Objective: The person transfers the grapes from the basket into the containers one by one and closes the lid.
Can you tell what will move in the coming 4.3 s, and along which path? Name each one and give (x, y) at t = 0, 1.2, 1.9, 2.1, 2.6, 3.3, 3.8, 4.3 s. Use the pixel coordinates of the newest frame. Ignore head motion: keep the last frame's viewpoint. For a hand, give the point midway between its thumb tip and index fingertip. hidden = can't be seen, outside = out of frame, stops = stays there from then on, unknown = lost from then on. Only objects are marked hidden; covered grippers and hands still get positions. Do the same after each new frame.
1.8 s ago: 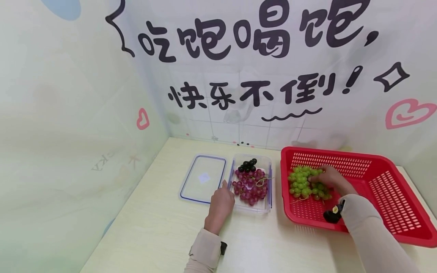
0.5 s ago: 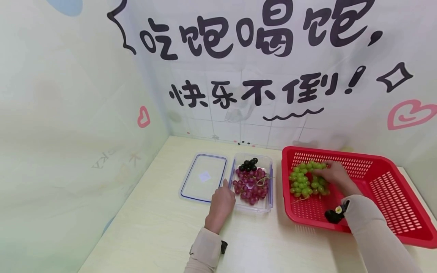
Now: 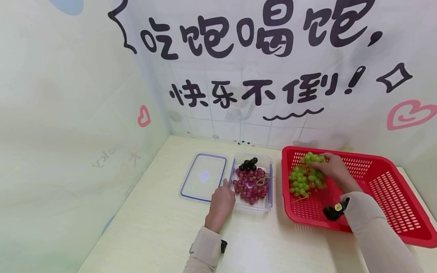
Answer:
green grape bunch: hidden (293, 159) (282, 158) (277, 160) (265, 166) (258, 176) (254, 180) (240, 185)

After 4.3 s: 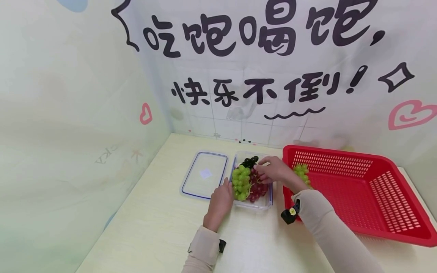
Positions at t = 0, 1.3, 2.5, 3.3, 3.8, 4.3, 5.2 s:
right hand: (250, 166) (276, 154) (298, 160) (296, 165) (295, 167) (295, 167) (291, 169)

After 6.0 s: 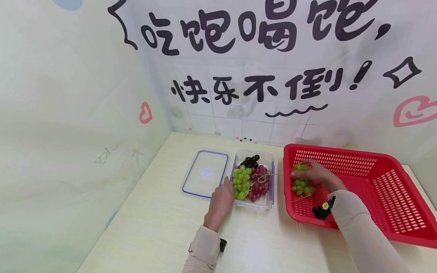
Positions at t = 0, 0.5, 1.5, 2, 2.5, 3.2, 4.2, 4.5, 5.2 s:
green grape bunch: (302, 180) (301, 180) (301, 179) (302, 176) (301, 174) (302, 170) (302, 163) (300, 162) (293, 157)
right hand: (290, 169) (288, 172) (291, 171) (291, 169) (290, 166) (291, 161) (289, 152) (288, 150) (281, 146)

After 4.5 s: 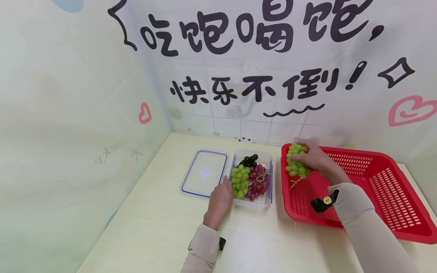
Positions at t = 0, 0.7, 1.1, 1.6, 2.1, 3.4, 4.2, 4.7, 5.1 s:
green grape bunch: (298, 161) (291, 156) (286, 156) (280, 157) (275, 159) (266, 166) (261, 170) (258, 173) (258, 173)
right hand: (285, 150) (279, 145) (275, 144) (269, 145) (266, 148) (256, 154) (251, 159) (249, 162) (249, 163)

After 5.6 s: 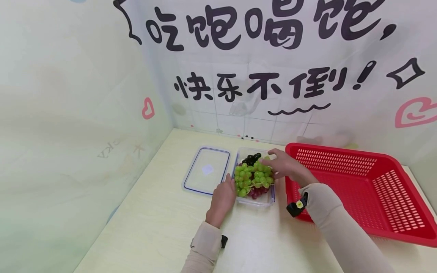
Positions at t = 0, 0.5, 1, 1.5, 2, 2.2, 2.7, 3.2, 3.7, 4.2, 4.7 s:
left hand: (225, 177) (225, 177) (225, 177) (225, 177) (225, 177) (223, 177) (213, 175) (202, 175) (193, 176) (187, 171) (184, 165)
right hand: (257, 157) (260, 157) (263, 156) (264, 156) (264, 156) (261, 157) (248, 161) (240, 159) (225, 164) (212, 174) (208, 173)

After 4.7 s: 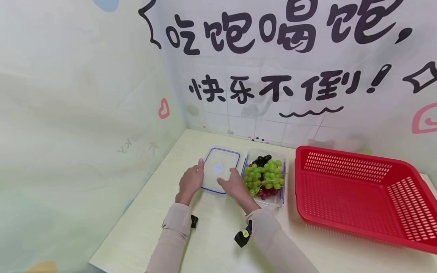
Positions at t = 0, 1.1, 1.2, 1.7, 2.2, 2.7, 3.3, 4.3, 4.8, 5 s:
clear lid with blue rim: (219, 171) (218, 171) (217, 171) (211, 173) (210, 171) (212, 167) (216, 161) (226, 156) (232, 151) (233, 150)
left hand: (196, 164) (195, 165) (195, 166) (188, 171) (182, 171) (186, 168) (190, 163) (199, 158) (205, 155) (207, 153)
right hand: (219, 172) (221, 173) (221, 173) (219, 174) (222, 173) (223, 170) (228, 166) (239, 160) (246, 155) (248, 153)

